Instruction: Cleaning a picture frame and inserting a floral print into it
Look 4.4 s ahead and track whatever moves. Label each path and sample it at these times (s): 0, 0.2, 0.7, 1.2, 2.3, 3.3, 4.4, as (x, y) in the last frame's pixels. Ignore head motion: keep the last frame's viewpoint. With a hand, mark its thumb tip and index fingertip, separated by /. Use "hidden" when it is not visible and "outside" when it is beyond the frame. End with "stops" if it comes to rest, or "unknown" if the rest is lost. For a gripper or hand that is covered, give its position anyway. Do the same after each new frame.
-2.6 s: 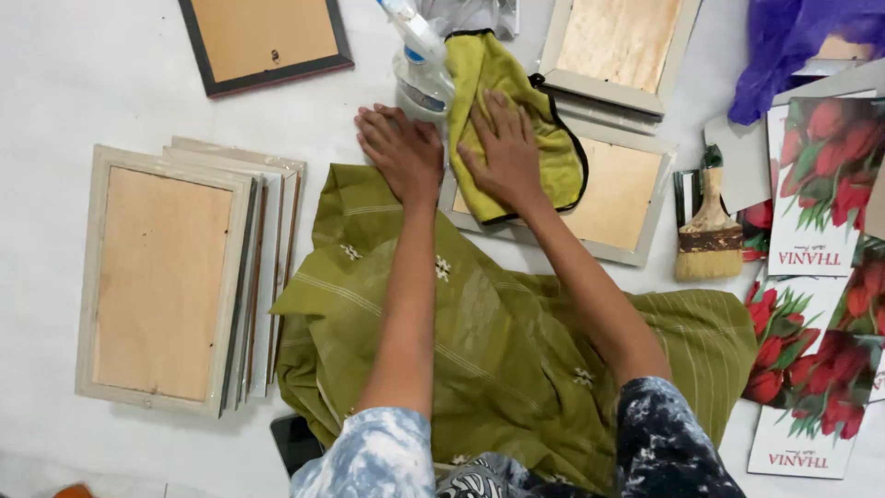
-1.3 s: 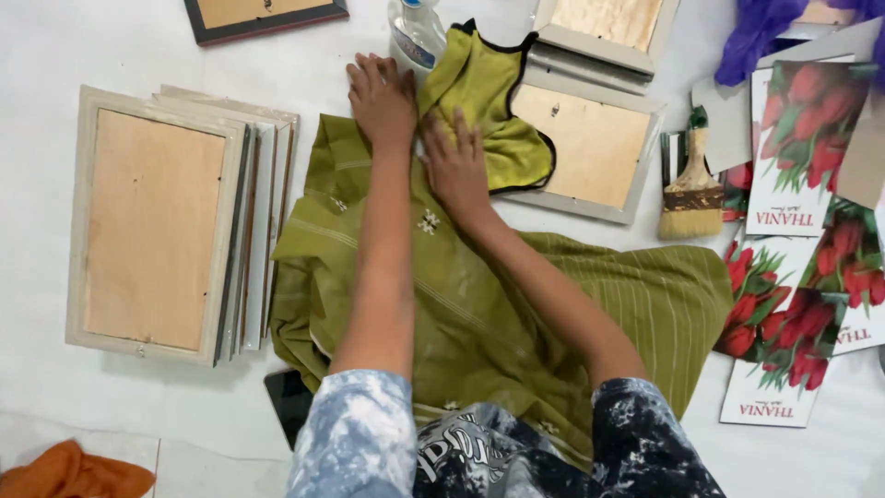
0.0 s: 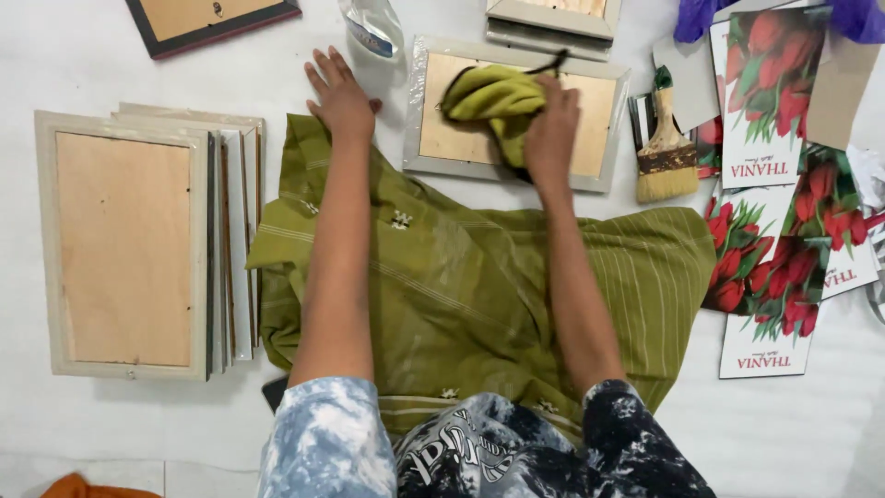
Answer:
yellow-green cloth with black trim: (503, 108) (549, 111) (464, 141) (581, 183) (599, 76) (507, 70) (568, 102)
right hand: (553, 124)/(536, 78) (539, 152)/(537, 129) (452, 180)/(442, 155) (606, 196)/(594, 186) (597, 81)/(601, 57) (512, 74)/(507, 44) (591, 127)/(583, 90)

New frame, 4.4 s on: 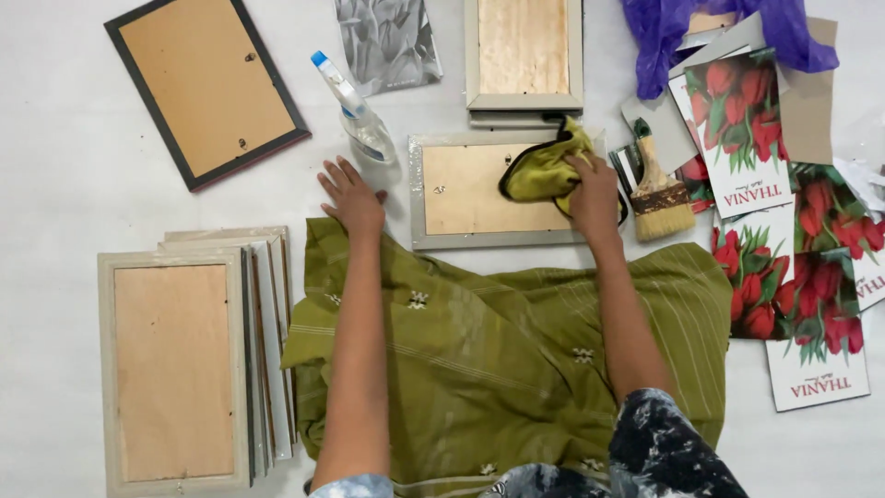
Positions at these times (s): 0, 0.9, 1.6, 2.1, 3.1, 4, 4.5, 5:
yellow-green cloth with black trim: (553, 169) (607, 209) (719, 176) stops
grey picture frame with gold trim and tulip print: (501, 188) (501, 188) (501, 188) (507, 190) (525, 177) (535, 156) (510, 189) (513, 184)
left hand: (383, 194)/(340, 160) (382, 195)/(340, 162) (380, 194)/(338, 162) (424, 188)/(393, 185) (444, 158)/(411, 145) (400, 126)/(414, 145) (439, 166)/(393, 175) (437, 168)/(397, 170)
right hand: (579, 187)/(565, 157) (629, 215)/(615, 206) (540, 232)/(547, 212) (621, 181)/(620, 183) (620, 164)/(631, 157) (622, 182)/(645, 149) (604, 176)/(609, 175) (596, 176)/(605, 160)

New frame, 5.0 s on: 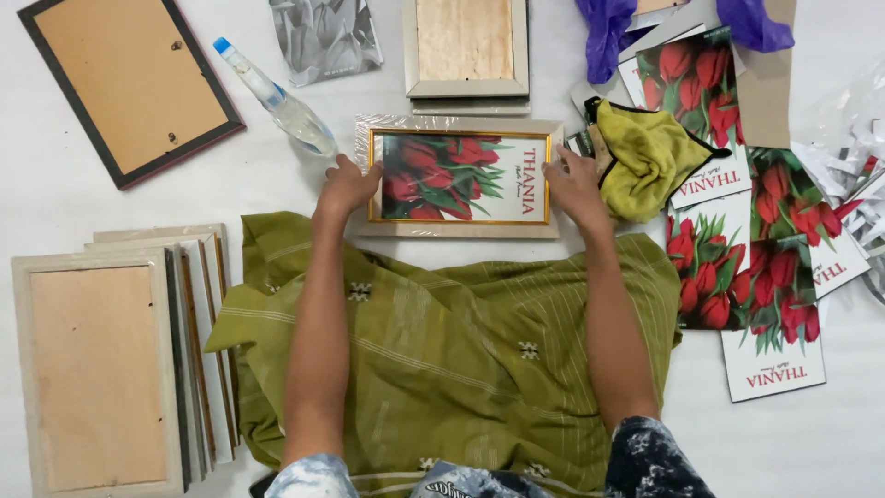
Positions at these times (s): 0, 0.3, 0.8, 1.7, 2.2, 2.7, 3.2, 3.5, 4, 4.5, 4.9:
wide wooden paintbrush: (599, 149) (599, 149) (612, 179) (528, 253) (538, 153) (535, 248) (469, 261) (488, 234) (450, 295) (561, 195) (465, 172)
left hand: (380, 162)/(342, 164) (355, 166)/(334, 166) (339, 191)/(326, 195) (349, 185)/(324, 188) (357, 179)/(325, 187) stops
right hand: (544, 168)/(556, 151) (567, 169)/(575, 156) (585, 172)/(615, 163) (543, 243)/(539, 223) (546, 142)/(550, 121) (547, 231)/(562, 230) (478, 232)/(492, 233) (511, 204)/(534, 214) (470, 250)/(475, 247) (573, 143)/(578, 159) (457, 142)/(462, 147)

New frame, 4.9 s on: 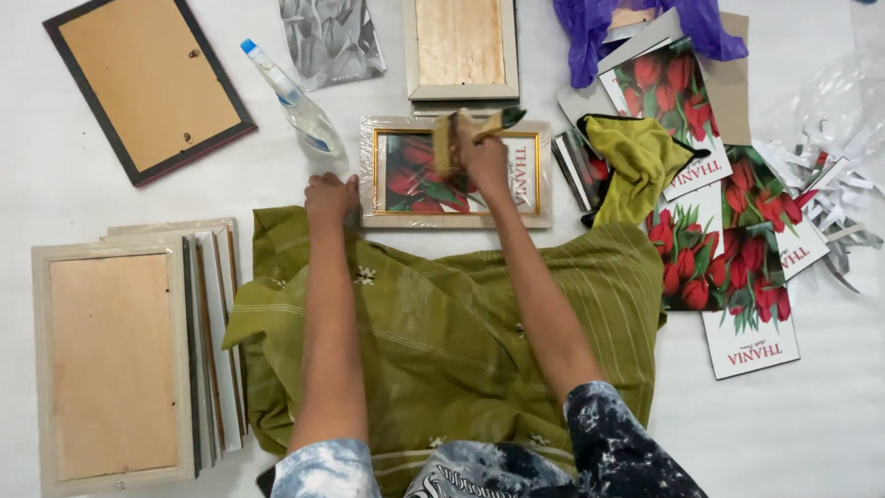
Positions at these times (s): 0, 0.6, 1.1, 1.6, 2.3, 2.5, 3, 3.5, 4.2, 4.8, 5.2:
wide wooden paintbrush: (467, 136) (538, 129) (440, 117) (390, 122) (377, 147) (384, 125) (376, 165) (394, 170) (402, 188) (559, 191) (557, 110)
right hand: (453, 133)/(456, 140) (522, 127)/(531, 141) (427, 112)/(443, 128) (376, 121)/(393, 132) (361, 144)/(380, 158) (374, 125)/(390, 129) (358, 169)/(359, 138) (387, 167)/(388, 142) (393, 197)/(399, 180) (539, 202)/(566, 201) (548, 113)/(556, 97)

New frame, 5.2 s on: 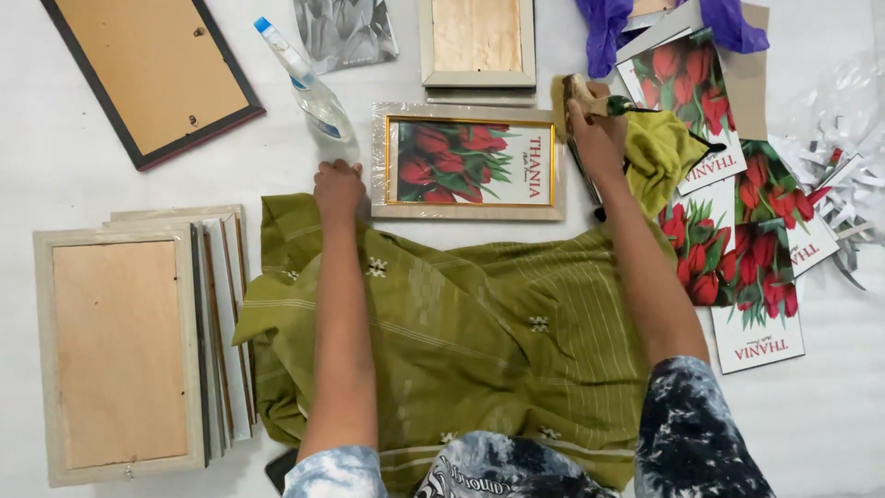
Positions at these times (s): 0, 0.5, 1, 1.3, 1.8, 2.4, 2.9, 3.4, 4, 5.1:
wide wooden paintbrush: (584, 102) (587, 202) (511, 206) (579, 214) (460, 204) (473, 211) (414, 204) (399, 129) (426, 119) (421, 155)
right hand: (574, 105)/(583, 89) (570, 210)/(583, 204) (493, 209)/(497, 201) (574, 228)/(567, 209) (455, 222)/(442, 202) (481, 229)/(480, 212) (410, 218)/(420, 212) (389, 126)/(397, 152) (395, 116)/(423, 137) (400, 155)/(400, 144)

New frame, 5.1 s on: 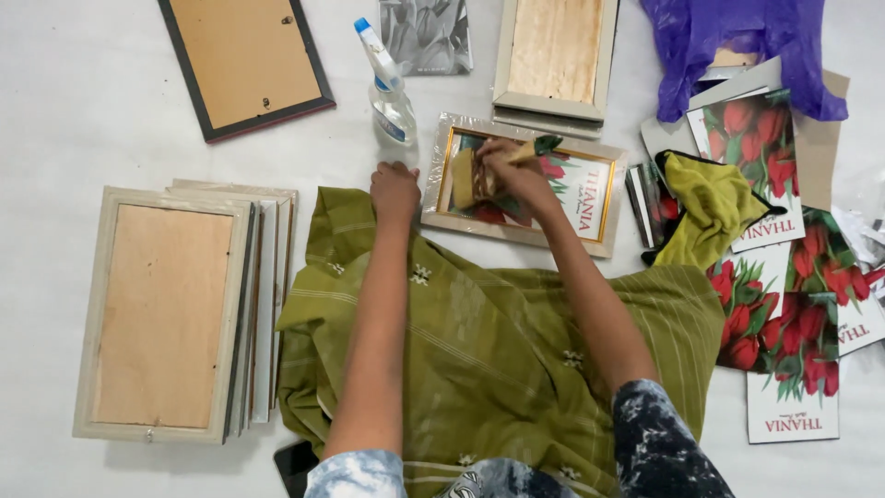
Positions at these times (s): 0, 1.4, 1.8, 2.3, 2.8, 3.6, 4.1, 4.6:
wide wooden paintbrush: (492, 167) (489, 116) (615, 137) (659, 143) (656, 189) (647, 235) (668, 239) (621, 243)
right hand: (472, 164)/(473, 153) (477, 126)/(470, 105) (612, 152)/(611, 130) (654, 145)/(667, 143) (627, 188)/(630, 193) (630, 238)/(628, 222) (654, 247)/(654, 202) (614, 256)/(601, 236)

